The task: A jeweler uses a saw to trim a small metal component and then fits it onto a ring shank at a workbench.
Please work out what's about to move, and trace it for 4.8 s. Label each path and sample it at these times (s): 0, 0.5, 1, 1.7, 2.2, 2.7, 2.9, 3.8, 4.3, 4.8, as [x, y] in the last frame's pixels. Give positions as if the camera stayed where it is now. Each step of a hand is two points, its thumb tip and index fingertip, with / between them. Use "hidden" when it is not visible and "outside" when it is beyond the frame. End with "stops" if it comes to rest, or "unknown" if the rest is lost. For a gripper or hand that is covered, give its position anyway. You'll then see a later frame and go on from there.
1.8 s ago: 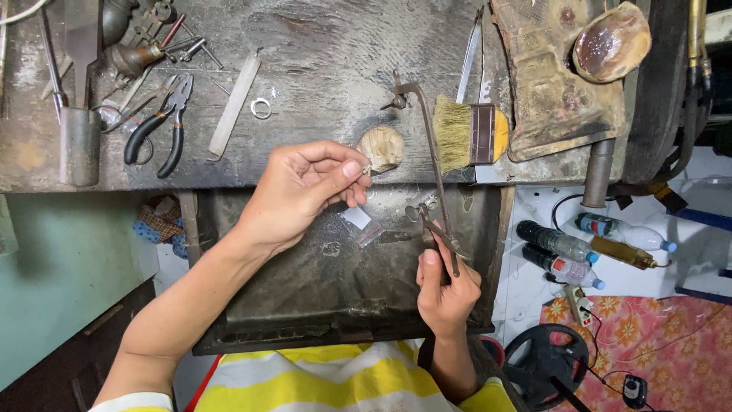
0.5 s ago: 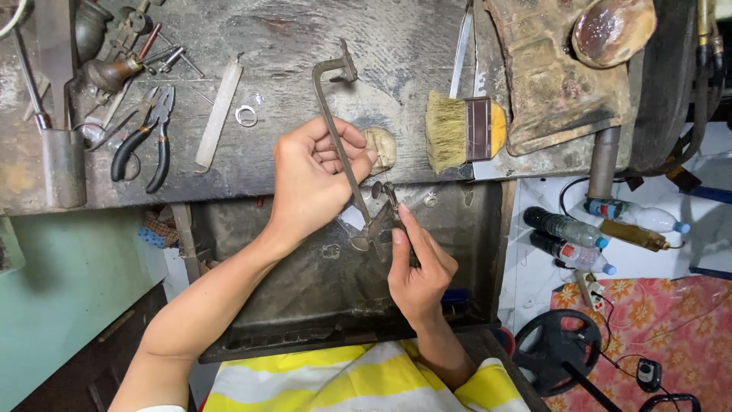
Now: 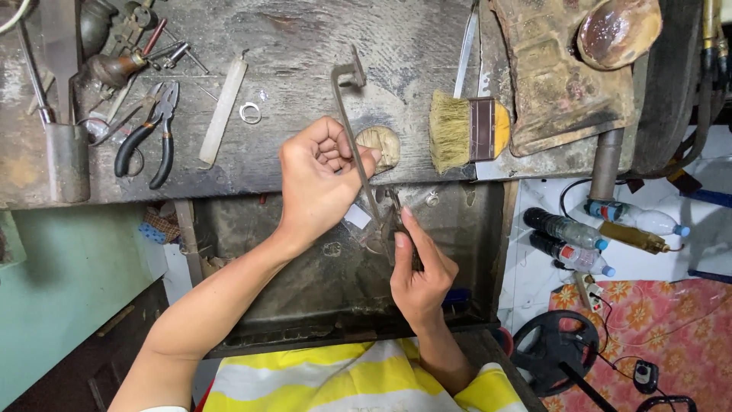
jeweler's saw: [372, 183] [440, 187] [458, 124] stops
silver ring shank: [249, 112] [249, 112] [249, 112] [249, 112] [249, 112] [249, 112] [249, 112] [392, 125] [392, 147] [389, 148]
small silver prong setting: hidden hidden [318, 175] hidden hidden hidden hidden [397, 149] [393, 160] [390, 157]
short thin silver rod: hidden hidden [303, 157] [294, 163] [312, 248] stops
left hand: [371, 153]/[351, 157] [363, 153]/[347, 153] [310, 180]/[311, 177] [281, 158]/[280, 147] [317, 235]/[319, 233] [310, 225]/[316, 222] [266, 147]/[256, 139] [393, 135]/[390, 136] [386, 152]/[389, 150] [382, 154]/[388, 152]
right hand: [404, 237]/[405, 214] [453, 242]/[464, 222] [488, 173]/[507, 158] [316, 186]/[315, 171] [388, 198]/[383, 200] [372, 210]/[365, 215] [380, 207]/[372, 210] [407, 145]/[417, 139] [402, 160]/[424, 148] [400, 157]/[418, 146]

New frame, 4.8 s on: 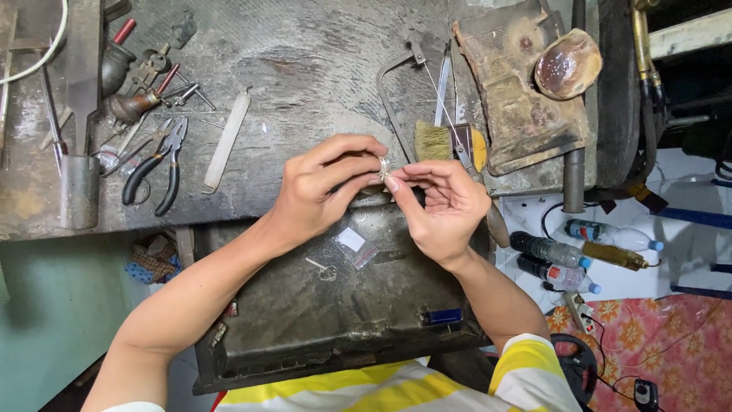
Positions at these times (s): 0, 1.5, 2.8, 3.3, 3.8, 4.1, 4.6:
silver ring shank: [383, 167] [383, 174] [388, 181] [387, 185] [385, 193] stops
left hand: [379, 171]/[383, 169] [373, 179]/[384, 185] [384, 188]/[383, 159] [386, 191]/[389, 169] [384, 202]/[380, 187] [386, 201]/[381, 192] [387, 201]/[384, 193]
right hand: [393, 175]/[409, 164] [391, 178]/[403, 185] [397, 184]/[399, 167] [389, 187]/[401, 171] [387, 195]/[394, 180] stops

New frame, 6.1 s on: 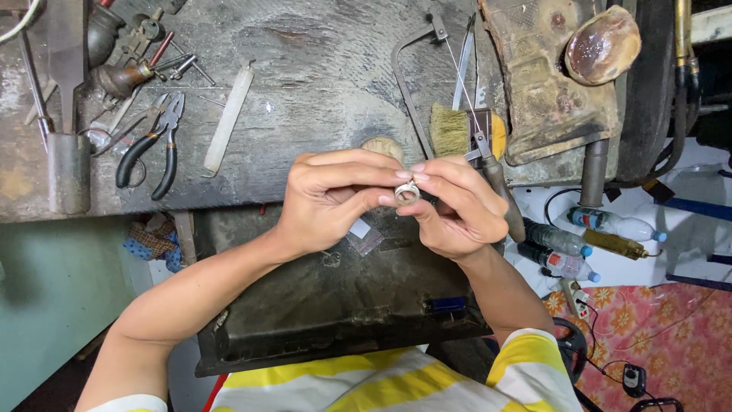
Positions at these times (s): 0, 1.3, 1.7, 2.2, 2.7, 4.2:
silver ring shank: [406, 195] [407, 189] [405, 181] [403, 166] [402, 165] [401, 172]
small silver prong setting: [411, 181] [409, 175] [408, 169] [404, 152] [404, 152] [402, 168]
left hand: [398, 196]/[402, 181] [395, 189]/[399, 163] [396, 182]/[401, 154] [392, 173]/[398, 137] [390, 170]/[397, 136] [389, 168]/[388, 139]
right hand: [401, 195]/[416, 176] [403, 193]/[420, 170] [402, 189]/[420, 169] [397, 172]/[421, 142] [396, 170]/[419, 140] [402, 167]/[413, 168]

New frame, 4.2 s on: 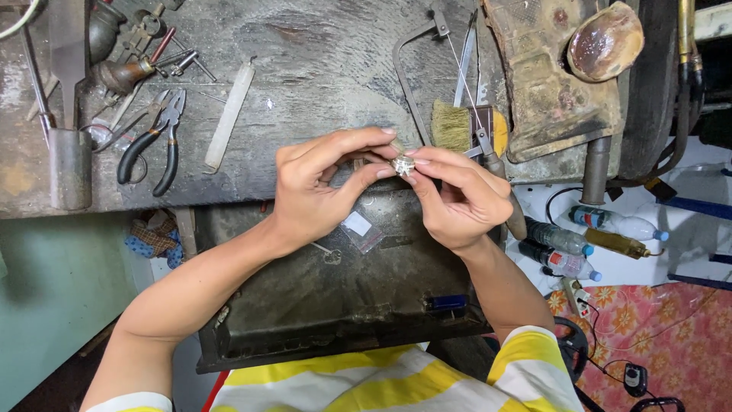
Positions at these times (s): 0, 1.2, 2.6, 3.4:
small silver prong setting: [404, 164] [407, 167] [406, 148] [402, 146]
left hand: [390, 163]/[390, 135] [401, 179]/[405, 166] [383, 156]/[388, 126] [394, 163]/[402, 108]
right hand: [404, 162]/[415, 163] [410, 182]/[417, 169] [406, 164]/[421, 154] [402, 163]/[422, 145]

